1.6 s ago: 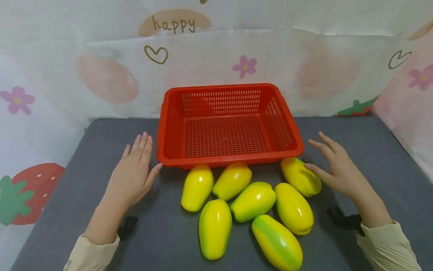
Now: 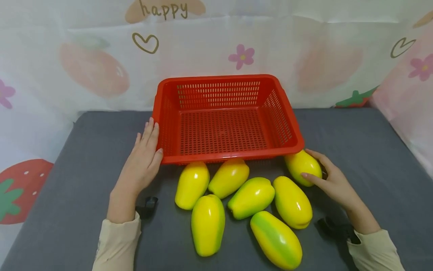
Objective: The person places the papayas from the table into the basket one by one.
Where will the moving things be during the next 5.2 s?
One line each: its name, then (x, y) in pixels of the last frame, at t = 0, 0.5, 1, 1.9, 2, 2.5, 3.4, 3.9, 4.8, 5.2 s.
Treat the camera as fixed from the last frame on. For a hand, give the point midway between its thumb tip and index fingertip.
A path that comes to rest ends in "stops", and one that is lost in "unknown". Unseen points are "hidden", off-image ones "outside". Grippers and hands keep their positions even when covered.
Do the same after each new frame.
yellow papaya with a small green patch: (303, 167) (308, 163) (312, 161) (323, 151) (325, 146) (322, 135) (284, 124) (269, 124) (259, 133) (259, 136)
right hand: (296, 160) (301, 157) (305, 156) (316, 148) (318, 145) (316, 134) (278, 122) (261, 122) (248, 132) (249, 134)

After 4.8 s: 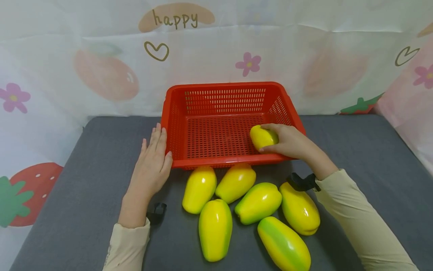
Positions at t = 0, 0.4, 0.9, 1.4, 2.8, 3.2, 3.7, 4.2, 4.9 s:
right hand: (255, 138) (256, 139) (258, 138) (267, 139) (301, 197) (303, 228) (287, 241) (274, 246) (269, 239)

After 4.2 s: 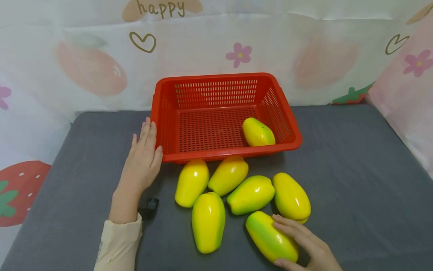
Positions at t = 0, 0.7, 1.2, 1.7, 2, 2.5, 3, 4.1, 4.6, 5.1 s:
yellow papaya with a broad green stripe: (272, 238) (270, 238) (273, 238) (273, 238) (276, 236) (279, 225) (277, 211) (267, 184) (257, 171) (236, 147)
right hand: (266, 235) (261, 228) (263, 228) (265, 228) (268, 226) (273, 218) (270, 207) (263, 183) (253, 172) (232, 149)

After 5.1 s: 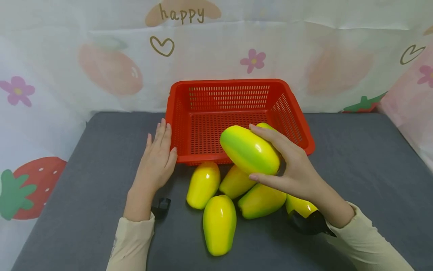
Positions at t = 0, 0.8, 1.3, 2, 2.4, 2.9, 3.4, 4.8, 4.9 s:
yellow papaya with a broad green stripe: (250, 151) (222, 137) (207, 130) (197, 132) (196, 137) (199, 142) stops
right hand: (245, 153) (219, 136) (204, 125) (192, 126) (191, 131) (196, 140) (198, 139) (217, 131) (221, 133)

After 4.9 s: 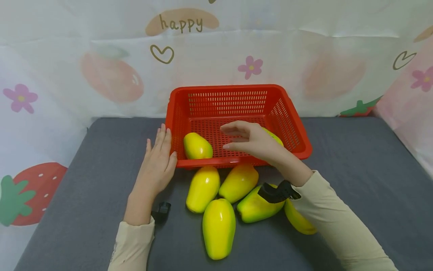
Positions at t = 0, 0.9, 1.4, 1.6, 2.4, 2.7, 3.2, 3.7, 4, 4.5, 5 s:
yellow papaya with a narrow green stripe: (298, 218) (298, 218) (298, 218) (298, 218) (298, 218) (298, 218) (304, 200) (304, 199) (304, 199) (307, 199) (309, 198)
right hand: (220, 138) (259, 161) (278, 174) (283, 178) (293, 185) (290, 187) (289, 188) (287, 188) (287, 192) (293, 192) (298, 191)

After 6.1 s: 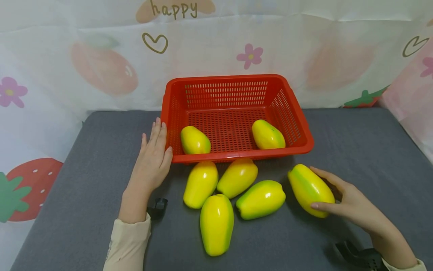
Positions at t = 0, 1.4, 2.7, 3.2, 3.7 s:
yellow papaya with a narrow green stripe: (311, 191) (311, 178) (282, 154) (271, 144) (259, 138)
right hand: (300, 180) (302, 171) (276, 148) (266, 139) (255, 132)

